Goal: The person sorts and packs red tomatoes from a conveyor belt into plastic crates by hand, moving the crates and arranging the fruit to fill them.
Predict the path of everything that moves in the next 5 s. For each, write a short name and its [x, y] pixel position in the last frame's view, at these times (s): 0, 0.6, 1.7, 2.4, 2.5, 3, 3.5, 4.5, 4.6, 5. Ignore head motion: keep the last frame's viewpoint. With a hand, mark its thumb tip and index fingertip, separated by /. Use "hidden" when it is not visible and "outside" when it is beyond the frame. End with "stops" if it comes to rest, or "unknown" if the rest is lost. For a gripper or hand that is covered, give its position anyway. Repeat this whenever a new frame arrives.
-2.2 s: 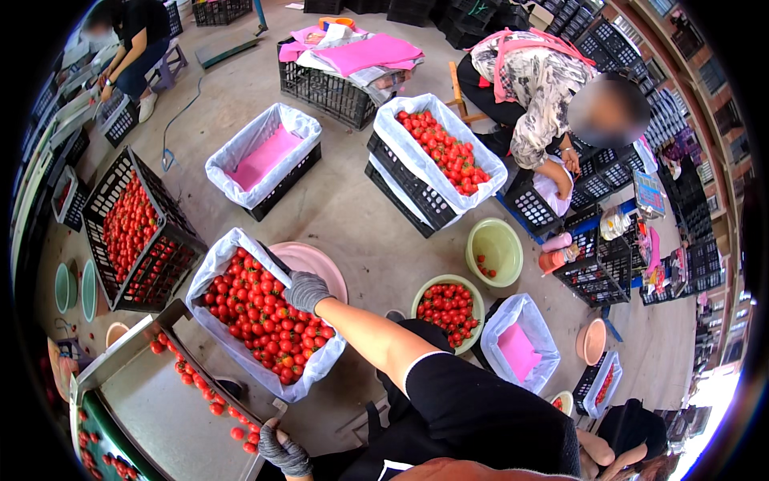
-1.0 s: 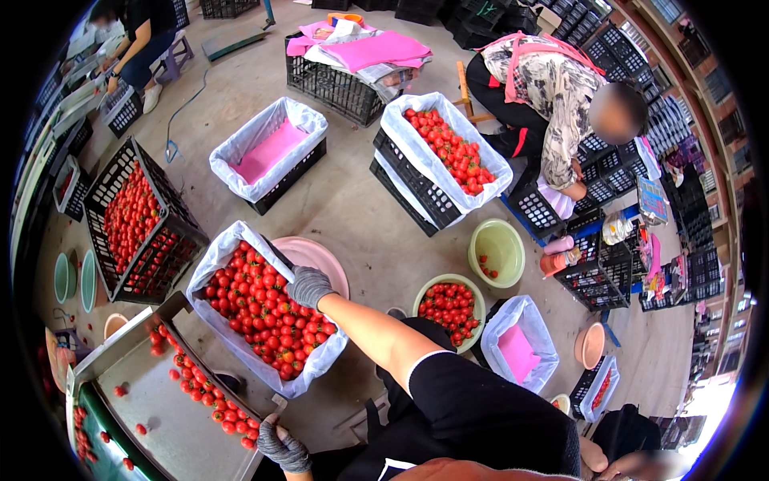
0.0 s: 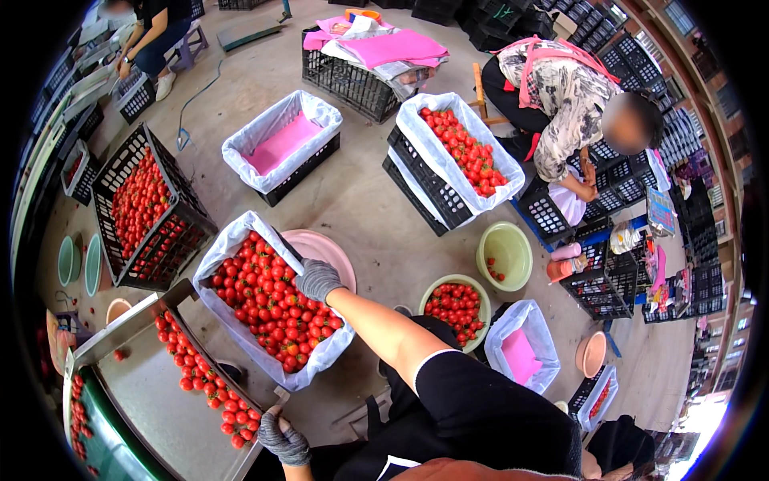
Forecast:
metal chute gate with lever: [217, 361] [220, 355] [231, 357] [231, 357] [231, 357] [231, 357] [231, 357] [230, 349] [235, 346] [239, 348]
handful of red tomatoes: hidden hidden hidden [289, 346] [290, 345] [335, 353] [248, 322] hidden hidden hidden
left hand: [279, 418]/[277, 411] [284, 413]/[284, 408] [308, 310]/[298, 293] [303, 348]/[294, 341] [303, 347]/[293, 341] [323, 345]/[329, 336] [223, 322]/[235, 308] [324, 403]/[315, 400] [344, 392]/[332, 383] [349, 391]/[337, 380]

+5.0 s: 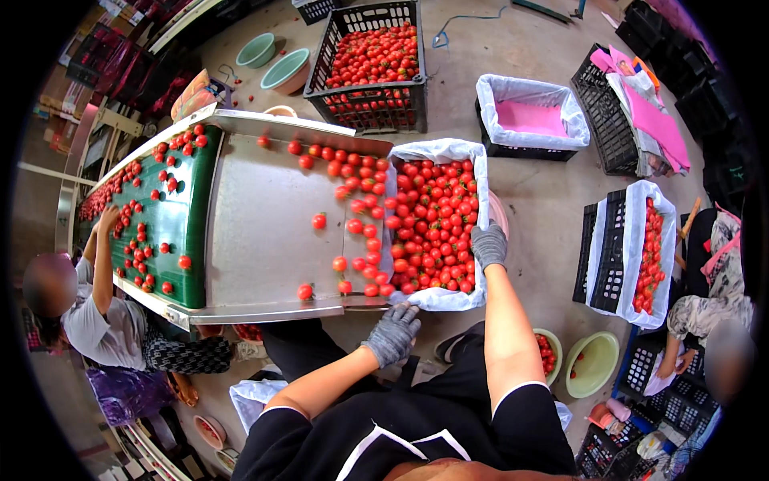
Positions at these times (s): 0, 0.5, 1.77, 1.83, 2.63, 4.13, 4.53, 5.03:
white-lined black crate full of tomatoes: [435, 225] [434, 223] [433, 224] [433, 225] [434, 225] [441, 222] [456, 214] [474, 216]
left hand: [413, 339]/[416, 323] [414, 333]/[417, 318] [403, 354]/[409, 340] [397, 350]/[405, 335] [445, 281]/[435, 244] [444, 329]/[450, 308] [337, 366]/[333, 359] [324, 299]/[323, 294]
right hand: [478, 227]/[487, 224] [475, 228]/[487, 224] [477, 229]/[486, 225] [478, 228]/[487, 224] [478, 228]/[487, 226] [482, 223]/[491, 216] [492, 218]/[505, 212] [501, 221]/[512, 211]

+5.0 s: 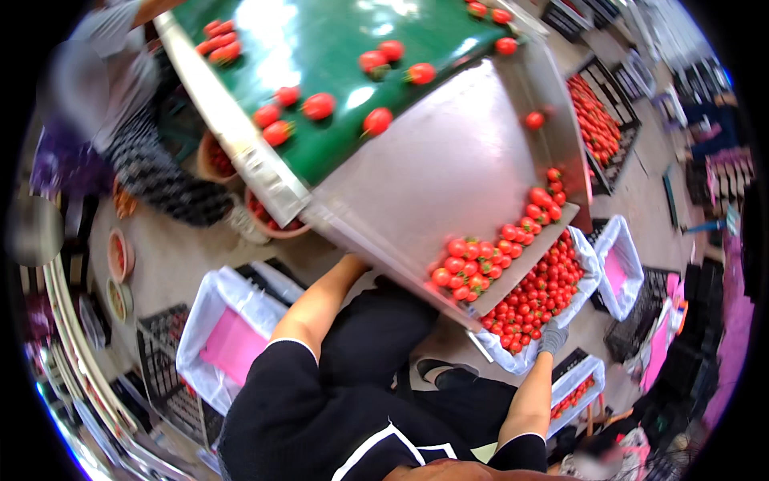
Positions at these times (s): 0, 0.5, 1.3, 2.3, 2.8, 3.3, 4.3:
white-lined black crate full of tomatoes: [537, 296] [536, 306] [528, 286] [530, 290] [533, 290] [523, 285] [554, 365]
left hand: [379, 251]/[378, 243] [365, 257]/[366, 245] [372, 321]/[372, 291] [491, 366]/[502, 355] [529, 381]/[550, 369] [495, 243]/[484, 231] [548, 348]/[547, 347]
right hand: [553, 319]/[560, 318] [551, 328]/[559, 329] [551, 314]/[557, 317] [547, 315]/[555, 314] [545, 315]/[553, 313] [542, 312]/[548, 309] [551, 384]/[551, 388]

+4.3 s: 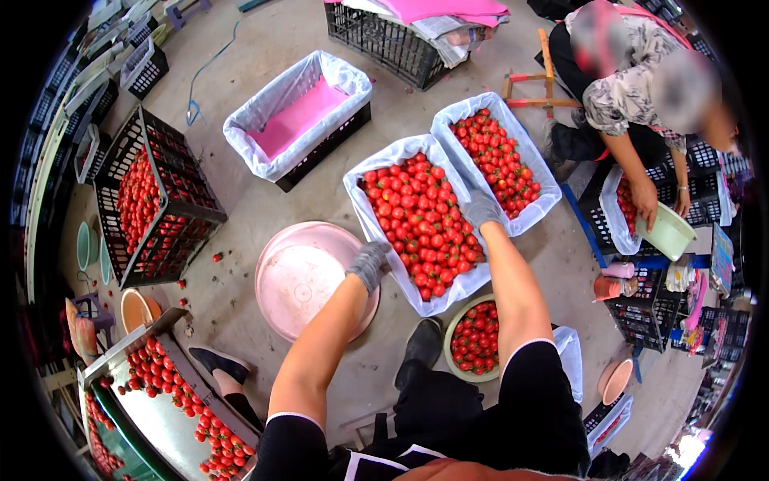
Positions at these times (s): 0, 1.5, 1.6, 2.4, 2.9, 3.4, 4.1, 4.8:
white-lined black crate with pink pad: [567, 363] [540, 379] [540, 378] [578, 392] [408, 183] [289, 314] [274, 326] [278, 326]
metal chute gate with lever: [210, 385] [210, 385] [210, 385] [210, 385] [210, 385] [210, 385] [225, 373] [242, 356]
left hand: [388, 241]/[386, 243] outside outside outside/[327, 478] outside outside [333, 426]/[315, 416] [333, 402]/[327, 390]
right hand: [464, 204]/[474, 196] [525, 370]/[513, 367] [526, 369]/[514, 366] [571, 416]/[568, 400] [531, 266]/[521, 238] [340, 257]/[359, 240] [328, 271]/[340, 252] [332, 274]/[338, 252]

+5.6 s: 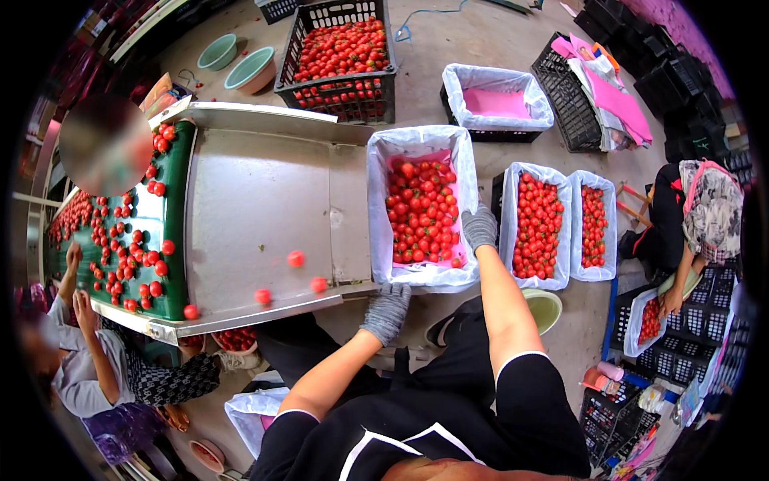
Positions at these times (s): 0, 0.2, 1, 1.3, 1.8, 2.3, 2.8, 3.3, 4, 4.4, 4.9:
red tomato: hidden hidden hidden hidden [180, 269] [217, 261] [268, 239] hidden hidden hidden hidden
left hand: [400, 303]/[404, 287] [402, 302]/[406, 286] [408, 316]/[410, 298] [248, 300]/[232, 282] [186, 273]/[173, 265] [222, 268]/[216, 248] [276, 251]/[277, 224] [240, 196]/[220, 163] [171, 171]/[158, 159] [199, 148]/[187, 132] [166, 207]/[151, 193]

